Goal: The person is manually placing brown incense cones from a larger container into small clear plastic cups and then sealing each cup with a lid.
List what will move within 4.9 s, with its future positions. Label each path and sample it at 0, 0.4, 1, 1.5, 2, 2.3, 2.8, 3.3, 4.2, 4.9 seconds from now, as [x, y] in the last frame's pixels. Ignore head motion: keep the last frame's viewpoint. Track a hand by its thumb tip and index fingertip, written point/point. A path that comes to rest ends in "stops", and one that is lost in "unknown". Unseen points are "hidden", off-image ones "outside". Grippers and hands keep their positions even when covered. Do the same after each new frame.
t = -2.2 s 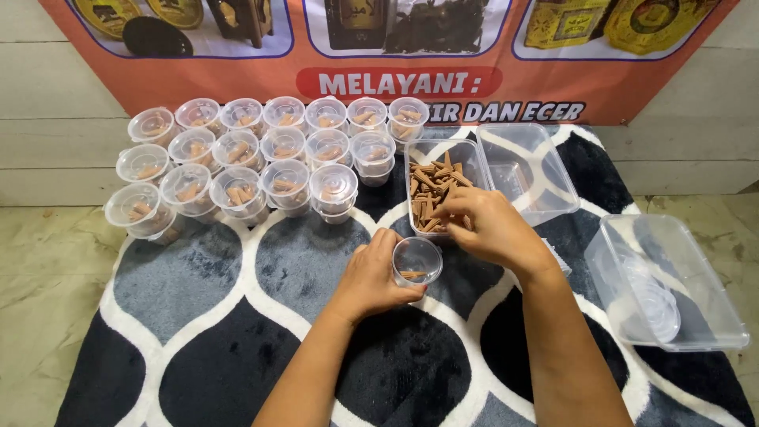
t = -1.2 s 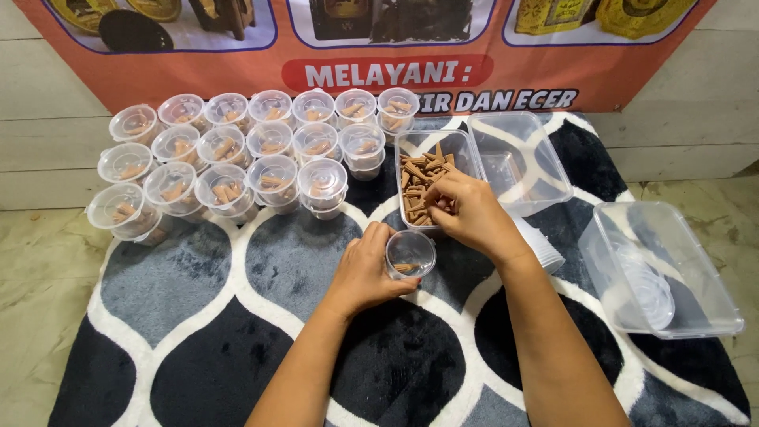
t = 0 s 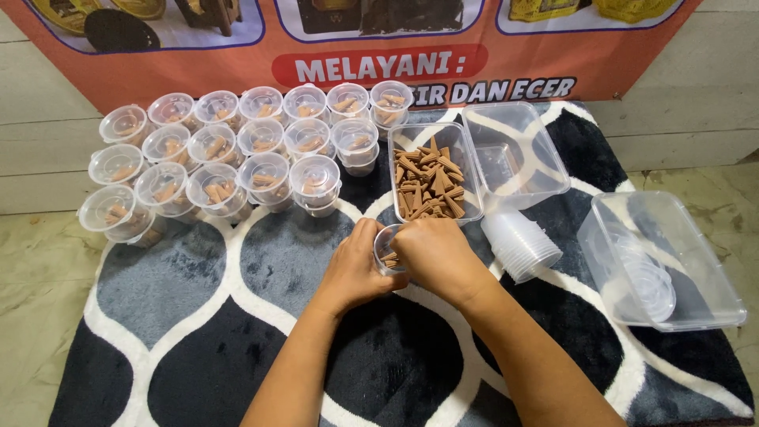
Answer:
brown incense cone: hidden hidden hidden hidden hidden hidden [434, 204] [389, 242] [390, 249] hidden
right hand: [403, 250]/[411, 257] [407, 252]/[407, 257] [450, 204]/[428, 211] [452, 197]/[444, 219] [441, 195]/[436, 211] [441, 195]/[439, 210] [444, 198]/[438, 214] [409, 241]/[412, 258] [434, 205]/[426, 210] [417, 206]/[419, 213]

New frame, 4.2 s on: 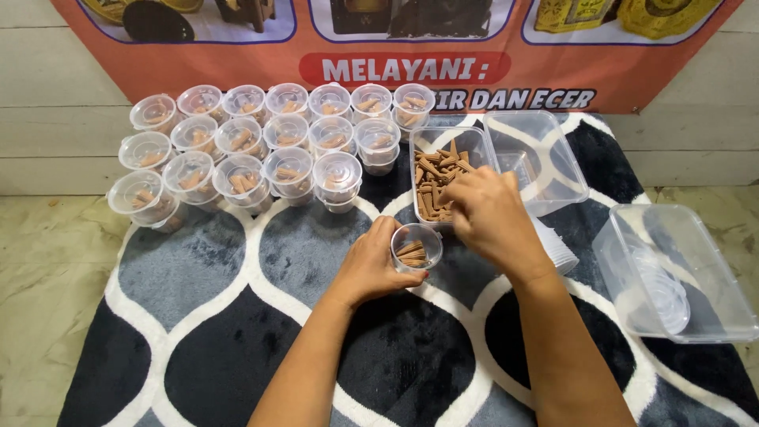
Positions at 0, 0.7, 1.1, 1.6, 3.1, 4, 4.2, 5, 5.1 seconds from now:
brown incense cone: hidden hidden hidden hidden hidden [419, 222] [409, 249] hidden hidden
left hand: [425, 281]/[403, 237] [425, 280]/[407, 234] [426, 280]/[409, 233] [425, 282]/[406, 235] [423, 283]/[406, 236] [425, 281]/[406, 235] [424, 281]/[406, 236] [431, 285]/[411, 251] [431, 286]/[411, 252]
right hand: [453, 207]/[445, 211] [435, 208]/[437, 215] [436, 209]/[432, 215] [448, 211]/[444, 223] [470, 212]/[470, 219] [432, 237]/[434, 244] [418, 252]/[435, 258] [620, 245]/[598, 231] [684, 255]/[657, 235]

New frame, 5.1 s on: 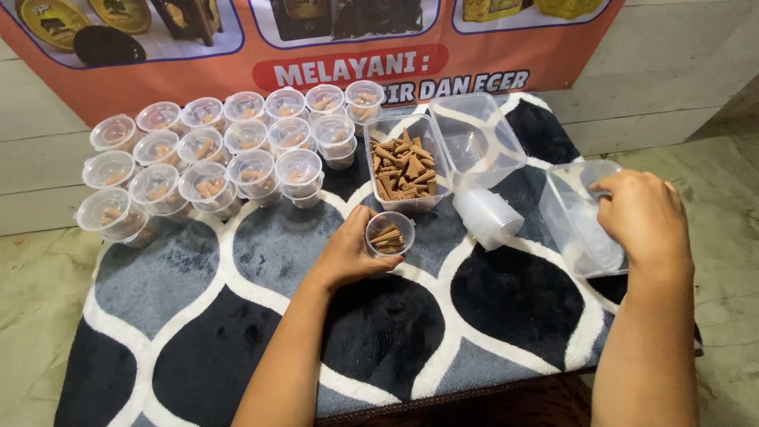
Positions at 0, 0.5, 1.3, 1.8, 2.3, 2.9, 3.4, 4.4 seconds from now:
small clear plastic cup: [389, 236] [389, 236] [384, 235] [383, 233] [379, 229] [372, 223] [371, 225] [378, 228]
round clear plastic lid: hidden [596, 219] [391, 226] [386, 227] [379, 223] [373, 218] [372, 221] [380, 225]
left hand: [398, 261]/[377, 233] [398, 261]/[378, 232] [395, 263]/[374, 223] [397, 260]/[372, 221] [396, 253]/[369, 220] [382, 244]/[359, 214] [369, 250]/[357, 211] [377, 250]/[363, 217]
right hand: [613, 202]/[590, 188] [605, 209]/[602, 205] [403, 200]/[399, 194] [390, 208]/[387, 203] [389, 205]/[386, 200] [359, 235]/[377, 204] [368, 248]/[371, 213] [358, 243]/[401, 226]

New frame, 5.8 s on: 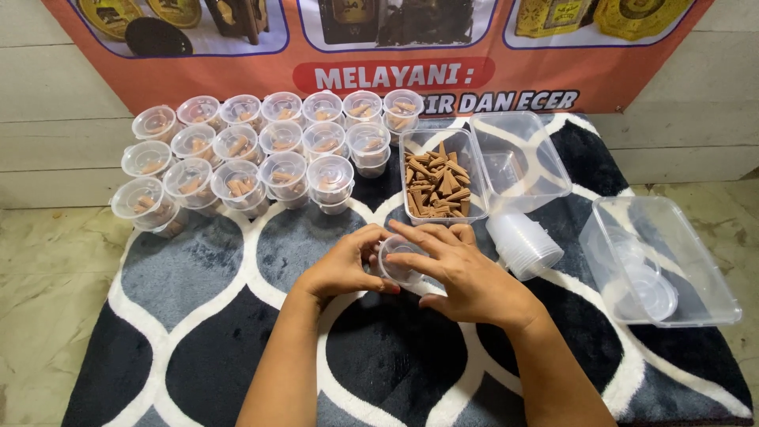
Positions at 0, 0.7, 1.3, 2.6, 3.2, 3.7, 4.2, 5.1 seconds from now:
small clear plastic cup: [398, 261] [407, 244] [398, 247] [400, 250] [380, 231] [383, 231] [383, 232] [381, 237]
round clear plastic lid: [402, 260] [411, 241] [412, 247] [403, 250] [404, 228] [391, 226] [387, 228] [382, 236]
left hand: [398, 288]/[402, 248] [409, 268]/[394, 230] [406, 273]/[400, 224] [414, 280]/[401, 235] [404, 252]/[370, 213] [390, 250]/[366, 216] [355, 220]/[370, 215] [369, 214]/[372, 213]
right hand: [425, 302]/[390, 262] [382, 256]/[426, 221] [414, 282]/[404, 221] [408, 277]/[400, 237] [407, 241]/[402, 231] [386, 249]/[384, 236] [384, 254]/[372, 250] [401, 239]/[404, 216]

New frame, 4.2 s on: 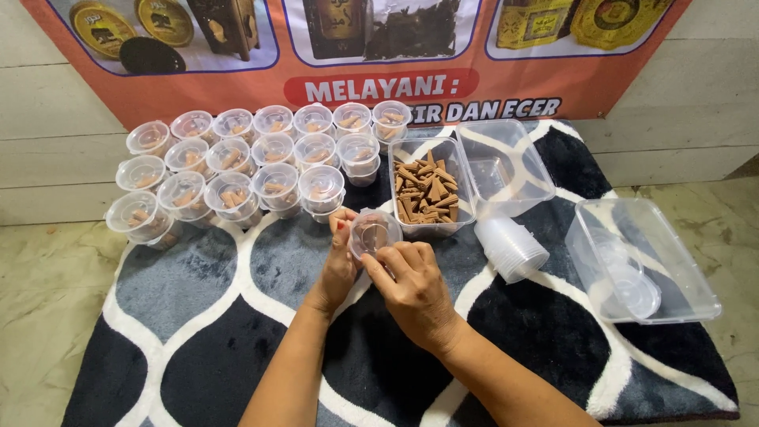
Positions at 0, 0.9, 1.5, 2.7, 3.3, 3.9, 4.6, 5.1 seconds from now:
small clear plastic cup: [374, 238] [371, 244] [376, 246] [394, 229] [400, 243] [390, 252] [377, 249] [382, 237]
round clear plastic lid: [376, 235] [372, 242] [377, 245] [395, 228] [400, 242] [390, 248] [377, 245] [383, 236]
left hand: [346, 227]/[361, 222] [359, 221]/[362, 221] [364, 224]/[372, 222] [373, 221]/[382, 201] [381, 231]/[392, 208] [377, 228]/[385, 252] [364, 225]/[372, 240] [359, 221]/[372, 207]
right hand: [373, 260]/[362, 257] [390, 245]/[393, 223] [388, 242]/[385, 221] [411, 227]/[408, 207] [418, 222]/[406, 212] [408, 231]/[397, 221] [370, 275]/[365, 257] [406, 245]/[411, 213]

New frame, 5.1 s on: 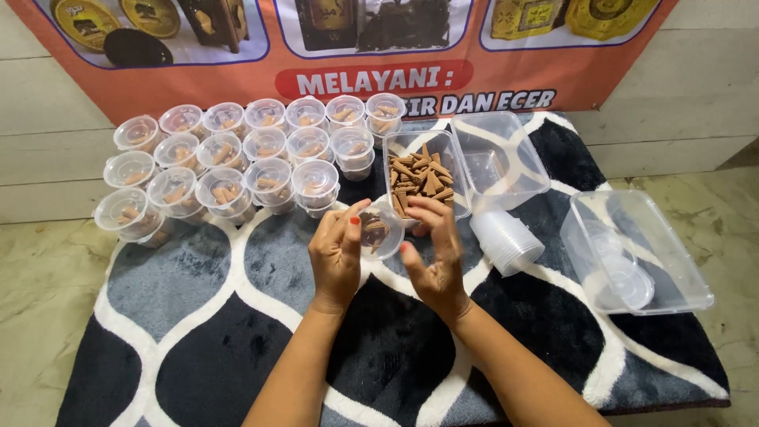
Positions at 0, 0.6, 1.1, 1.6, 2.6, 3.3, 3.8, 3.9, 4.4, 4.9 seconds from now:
small clear plastic cup: [376, 232] [369, 237] [366, 242] [361, 241] [370, 242] [362, 200] [362, 191] stops
round clear plastic lid: [377, 231] [370, 237] [367, 241] [362, 238] [370, 238] [363, 195] [362, 186] [361, 188] stops
left hand: [353, 217]/[366, 203] [346, 222]/[367, 205] [356, 212]/[360, 222] [350, 212]/[352, 214] [372, 272]/[368, 257] [361, 211]/[367, 206] [360, 200]/[365, 197] [361, 201]/[364, 199] [357, 216]/[367, 193] [367, 221]/[379, 193]
right hand: [401, 240]/[405, 208] [381, 241]/[379, 216] [374, 245]/[375, 216] [374, 239]/[374, 234] [379, 242]/[390, 256] [381, 246]/[392, 260] [381, 249]/[391, 261] [380, 249]/[392, 261] [452, 271]/[460, 284] [505, 264]/[508, 274]

